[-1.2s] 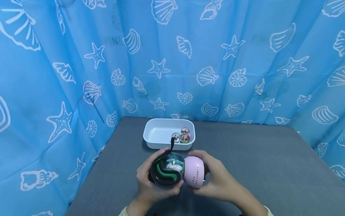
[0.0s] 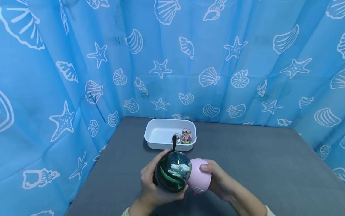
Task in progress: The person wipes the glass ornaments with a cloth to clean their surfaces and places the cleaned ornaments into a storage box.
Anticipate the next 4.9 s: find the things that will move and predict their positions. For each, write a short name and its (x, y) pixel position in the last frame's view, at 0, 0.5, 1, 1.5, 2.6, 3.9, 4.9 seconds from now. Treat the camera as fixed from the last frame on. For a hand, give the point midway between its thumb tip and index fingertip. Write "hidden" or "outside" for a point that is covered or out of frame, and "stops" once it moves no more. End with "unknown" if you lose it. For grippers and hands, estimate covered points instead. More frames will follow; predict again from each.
snow globe with pink base: (189, 172) (190, 170) (193, 171) (197, 177) (195, 179) (197, 170) (205, 165)
dark gray and green cleaning cloth: (167, 178) (168, 180) (170, 181) (175, 185) (176, 186) (169, 177) (172, 177)
left hand: (180, 167) (182, 169) (185, 173) (190, 178) (190, 179) (183, 169) (186, 170)
right hand: (196, 166) (194, 173) (199, 172) (200, 180) (194, 181) (196, 171) (208, 159)

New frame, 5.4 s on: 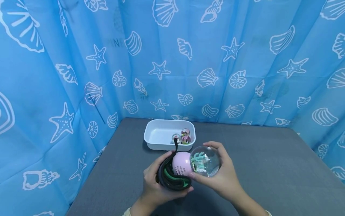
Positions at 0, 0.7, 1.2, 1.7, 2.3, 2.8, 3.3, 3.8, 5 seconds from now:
snow globe with pink base: (196, 163) (189, 165) (190, 165) (190, 165) (193, 168) (193, 170) (191, 170) (190, 171) (188, 170)
right hand: (200, 158) (199, 166) (197, 165) (198, 160) (201, 158) (199, 160) (198, 170) (198, 171) (194, 172)

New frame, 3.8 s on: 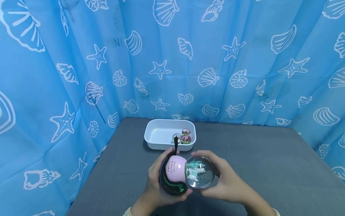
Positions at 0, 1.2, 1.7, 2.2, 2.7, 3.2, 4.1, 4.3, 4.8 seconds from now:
right hand: (198, 171) (194, 172) (196, 167) (199, 165) (198, 161) (198, 165) (200, 172) (200, 171) (200, 168)

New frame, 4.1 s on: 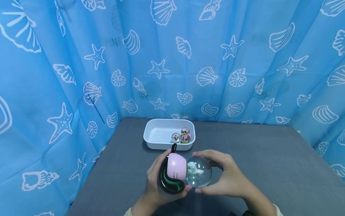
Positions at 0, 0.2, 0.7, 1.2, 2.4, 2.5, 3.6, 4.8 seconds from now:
snow globe with pink base: (190, 170) (189, 170) (190, 172) (191, 173) (187, 168) (187, 167) (190, 169) (194, 136)
dark gray and green cleaning cloth: (169, 181) (169, 182) (171, 186) (172, 186) (168, 180) (168, 179) (172, 186) (163, 170)
left hand: (183, 166) (183, 167) (183, 170) (184, 170) (179, 165) (179, 165) (183, 168) (172, 160)
right hand: (198, 172) (198, 171) (199, 168) (199, 170) (196, 171) (196, 171) (199, 163) (204, 134)

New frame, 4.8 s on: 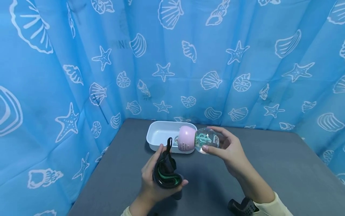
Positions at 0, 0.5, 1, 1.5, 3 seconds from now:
snow globe with pink base: (198, 139) (184, 126) (173, 125) (169, 126) (165, 131)
dark gray and green cleaning cloth: (167, 172) (166, 170) (164, 166) (167, 173) (166, 181)
left hand: (176, 163) (177, 161) (177, 159) (179, 170) (170, 187)
right hand: (208, 138) (192, 124) (177, 120) (171, 123) (165, 127)

